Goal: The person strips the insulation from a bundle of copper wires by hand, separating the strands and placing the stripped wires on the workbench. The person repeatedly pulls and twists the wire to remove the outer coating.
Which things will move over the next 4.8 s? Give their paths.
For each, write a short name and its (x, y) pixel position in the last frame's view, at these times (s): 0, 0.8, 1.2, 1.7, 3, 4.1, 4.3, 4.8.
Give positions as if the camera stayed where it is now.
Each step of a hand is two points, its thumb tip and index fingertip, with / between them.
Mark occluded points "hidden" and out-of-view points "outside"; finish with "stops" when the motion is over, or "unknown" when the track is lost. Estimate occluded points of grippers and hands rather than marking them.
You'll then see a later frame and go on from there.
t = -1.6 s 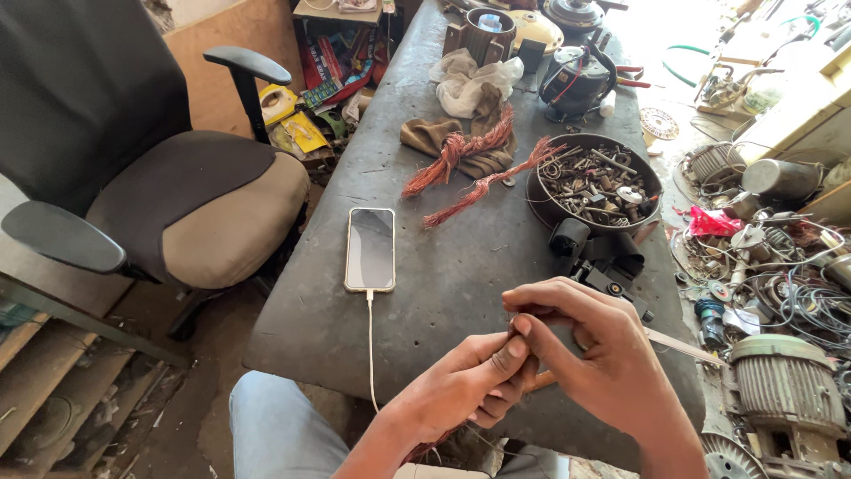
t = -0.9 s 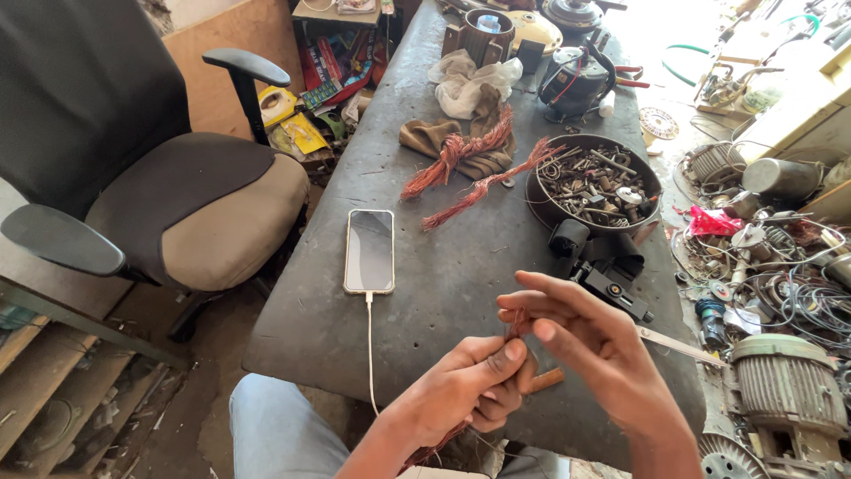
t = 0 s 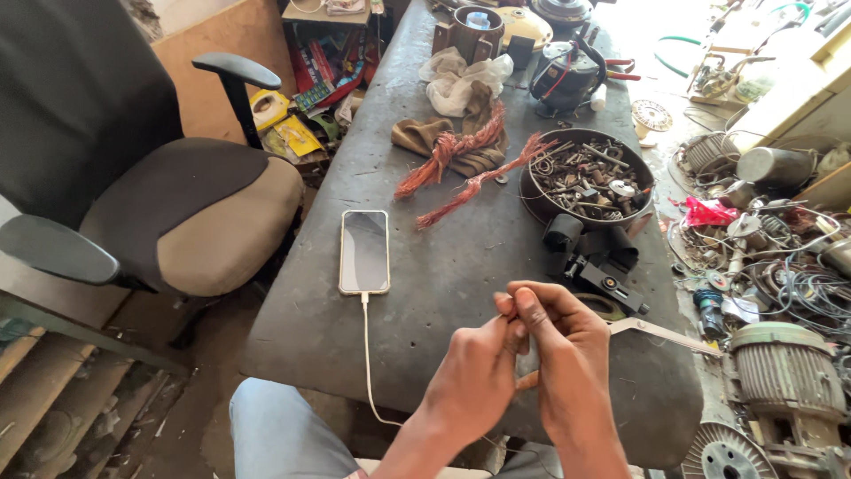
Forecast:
thin twisted copper wire bundle: (512, 317) (444, 367) (448, 355) (453, 371) (466, 342) (489, 396) (484, 378) (482, 407)
left hand: (523, 326)/(518, 340) (424, 255)/(446, 284) (430, 254)/(458, 282) (400, 238)/(427, 268) (433, 303)/(473, 318) (440, 389)/(453, 380) (441, 384)/(449, 375) (438, 416)/(446, 410)
right hand: (535, 290)/(518, 285) (489, 402)/(486, 382) (465, 363)/(456, 394) (481, 409)/(472, 428) (476, 362)/(480, 332) (502, 394)/(501, 381) (525, 388)/(516, 382) (586, 402)/(564, 373)

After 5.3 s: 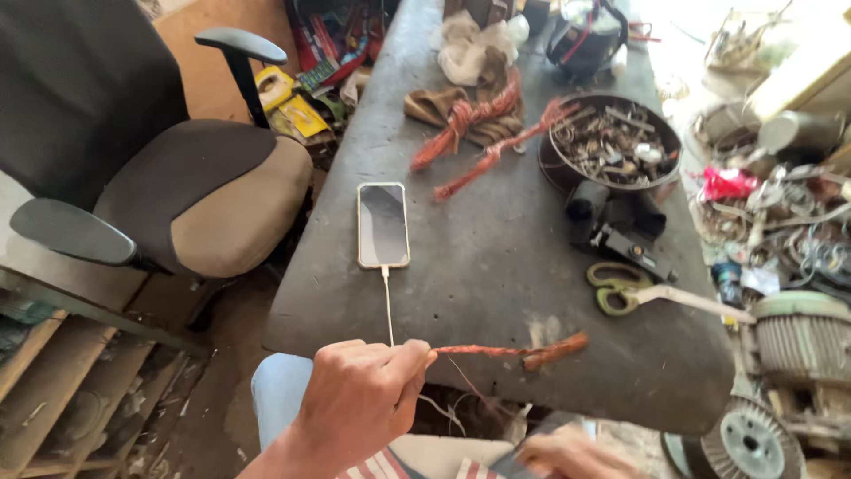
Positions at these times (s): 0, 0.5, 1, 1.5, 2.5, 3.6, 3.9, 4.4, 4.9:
thin twisted copper wire bundle: (452, 350) (461, 410) (458, 360) (458, 408) (507, 465) (467, 422) (477, 464) (500, 436) (457, 401)
left hand: (431, 358)/(418, 366) (427, 402)/(430, 395) (421, 354)/(422, 358) (416, 406)/(427, 386) (471, 465)/(498, 444) (435, 437)/(430, 428) (435, 476)/(426, 465) (487, 453)/(484, 438) (444, 412)/(441, 406)
right hand: (544, 451)/(534, 438) (543, 463)/(536, 457) (603, 441)/(597, 436) (590, 378)/(575, 374) (586, 414)/(566, 394) (578, 477)/(569, 466) (572, 436)/(545, 396) (566, 389)/(541, 362) outside/(505, 459)

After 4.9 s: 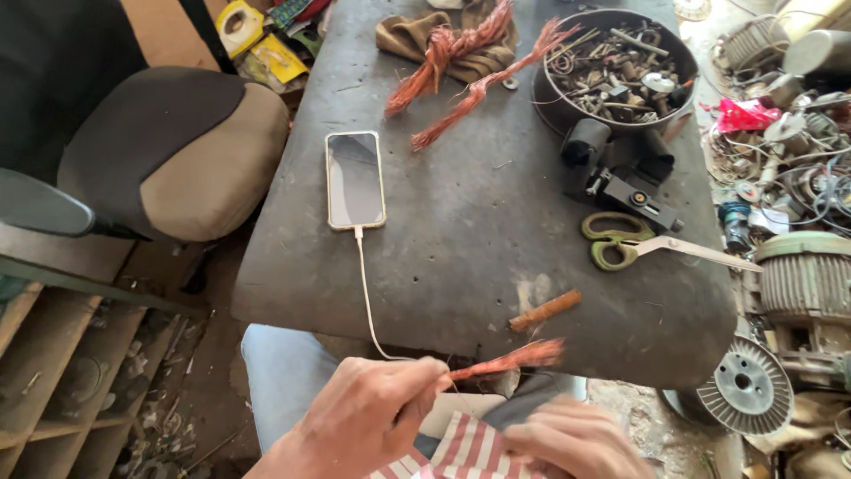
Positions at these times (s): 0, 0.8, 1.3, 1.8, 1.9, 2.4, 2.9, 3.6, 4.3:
thin twisted copper wire bundle: (459, 374) (460, 415) (455, 424) (450, 411) (449, 413) (461, 411) (457, 392) (471, 404) (467, 387)
left hand: (445, 387)/(441, 380) (429, 434)/(436, 419) (428, 427)/(437, 420) (437, 422)/(455, 400) (440, 430)/(449, 409) (445, 442)/(440, 419) (448, 402)/(452, 390) (442, 421)/(452, 396) (445, 394)/(452, 381)
right hand: (530, 459)/(510, 432) (560, 428)/(547, 414) (587, 383)/(579, 368) (482, 423)/(482, 397) (478, 424)/(477, 395) (488, 430)/(480, 414) (465, 432)/(468, 370) (505, 373)/(499, 397) (502, 397)/(506, 384)

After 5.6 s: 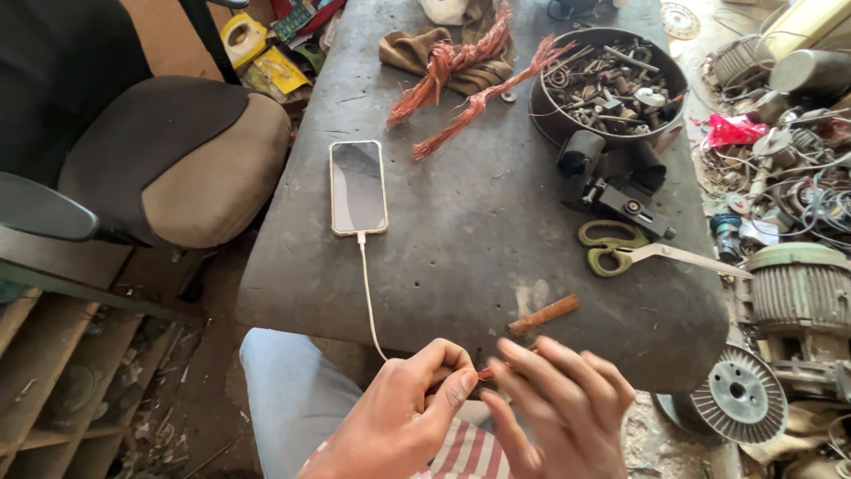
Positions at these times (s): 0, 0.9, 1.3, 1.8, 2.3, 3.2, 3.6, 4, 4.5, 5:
thin twisted copper wire bundle: (481, 375) (444, 410) (468, 393) (460, 378) (455, 382) (449, 383) (482, 441) (469, 394) (471, 400) (472, 406)
left hand: (470, 376)/(465, 380) (429, 410)/(416, 411) (451, 408)/(449, 393) (448, 393)/(456, 376) (453, 410)/(446, 390) (444, 399)/(449, 364) (451, 458)/(467, 436) (453, 410)/(454, 392) (460, 471)/(467, 457) (452, 417)/(462, 399)
right hand: (498, 396)/(504, 368) (648, 356)/(640, 344) (509, 399)/(509, 362) (513, 393)/(511, 370) (532, 387)/(528, 371) (484, 427)/(490, 409) (528, 437)/(524, 410) (476, 431)/(484, 421) (529, 470)/(525, 454) (502, 450)/(510, 432)

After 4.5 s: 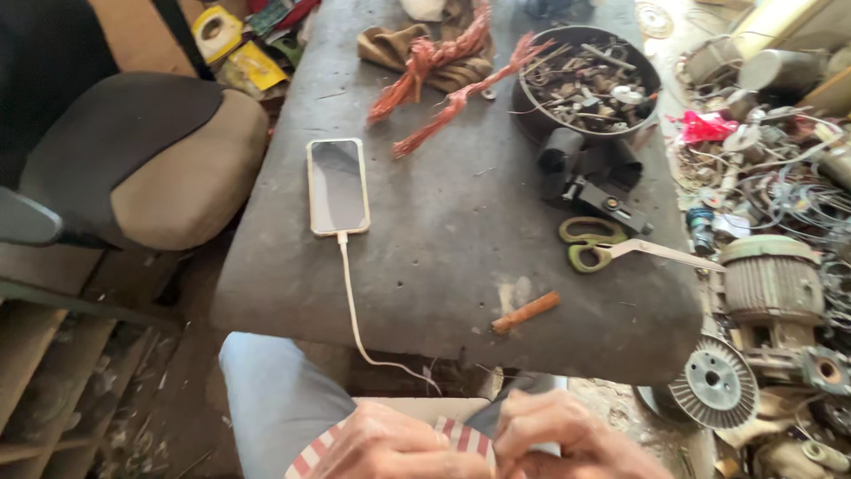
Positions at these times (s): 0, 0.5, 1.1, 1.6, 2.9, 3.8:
thin twisted copper wire bundle: (466, 404) (468, 409) (513, 466) (482, 401) (489, 400) (500, 395)
left hand: (459, 478)/(465, 463) (448, 422)/(457, 403) (494, 466)/(486, 451) (471, 417)/(462, 414) (471, 410)/(486, 422) (489, 415)/(490, 398)
right hand: (527, 473)/(523, 457) (498, 452)/(506, 434) (514, 467)/(512, 448) (496, 409)/(501, 401) (506, 403)/(515, 388) (504, 404)/(516, 392)

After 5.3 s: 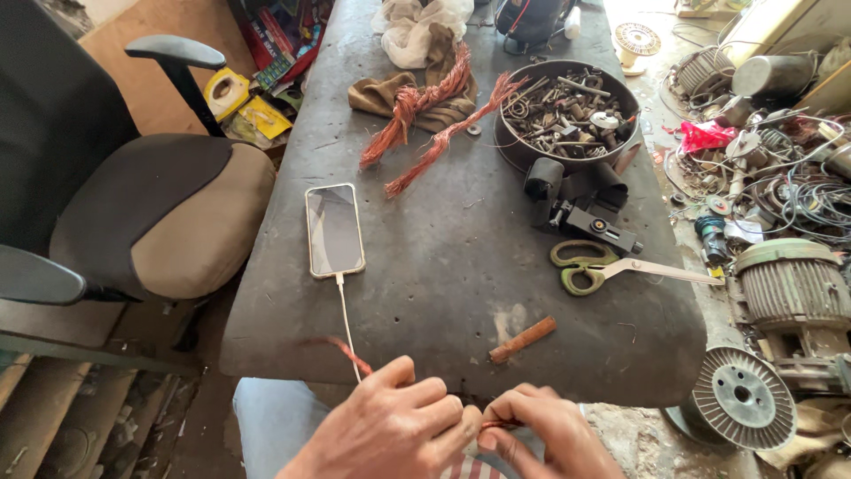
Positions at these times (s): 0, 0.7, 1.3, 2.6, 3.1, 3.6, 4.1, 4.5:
thin twisted copper wire bundle: (481, 426) (349, 376) (462, 403) (439, 305) (445, 336) (428, 332) (437, 388) (437, 437)
left hand: (456, 440)/(449, 423) (452, 450)/(453, 439) (447, 419)/(449, 406) (370, 313)/(355, 306) (390, 370)/(384, 354) (377, 348)/(359, 345) (374, 417)/(377, 403) (338, 478)/(315, 464)
right hand: (488, 442)/(491, 425) (490, 426)/(506, 418) (467, 406)/(480, 385) (555, 331)/(543, 315) (579, 319)/(558, 302) (695, 293)/(689, 262) (534, 422)/(479, 363) (582, 452)/(538, 395)

